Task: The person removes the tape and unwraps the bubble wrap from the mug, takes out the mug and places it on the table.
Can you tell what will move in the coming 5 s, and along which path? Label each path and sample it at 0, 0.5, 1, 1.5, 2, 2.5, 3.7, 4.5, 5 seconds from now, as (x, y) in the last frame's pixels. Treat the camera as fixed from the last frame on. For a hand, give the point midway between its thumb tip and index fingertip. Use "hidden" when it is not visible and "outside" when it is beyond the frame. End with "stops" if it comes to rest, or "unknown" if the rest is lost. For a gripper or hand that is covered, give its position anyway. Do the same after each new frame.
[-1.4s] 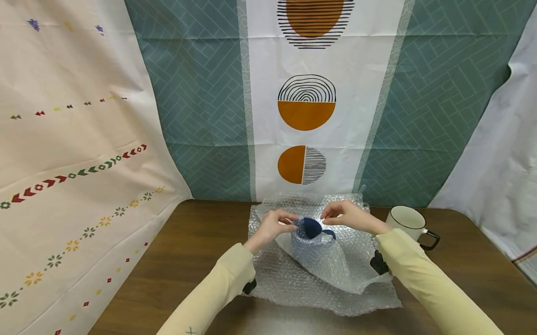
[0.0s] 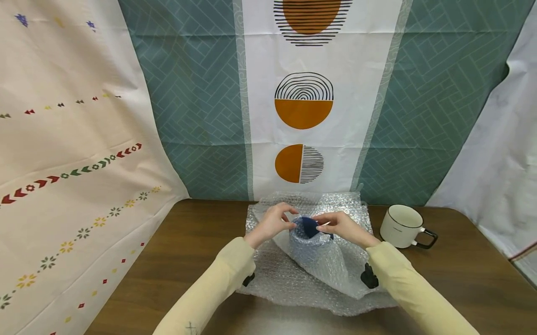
left hand: (295, 220) (299, 219) (295, 220) (283, 221) (266, 230) (260, 244) (255, 269) (250, 274) (250, 274)
right hand: (313, 224) (314, 224) (314, 224) (314, 224) (315, 225) (314, 224) (314, 225) (320, 230) (321, 235)

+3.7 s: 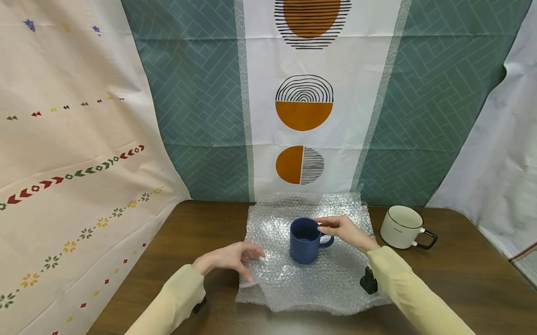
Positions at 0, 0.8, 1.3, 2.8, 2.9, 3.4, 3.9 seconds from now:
blue mug: (305, 241) (305, 241) (305, 241) (350, 237) (358, 239) (389, 247) (408, 255)
right hand: (315, 225) (320, 230) (322, 235) (372, 235) (381, 238) (414, 246) (433, 253)

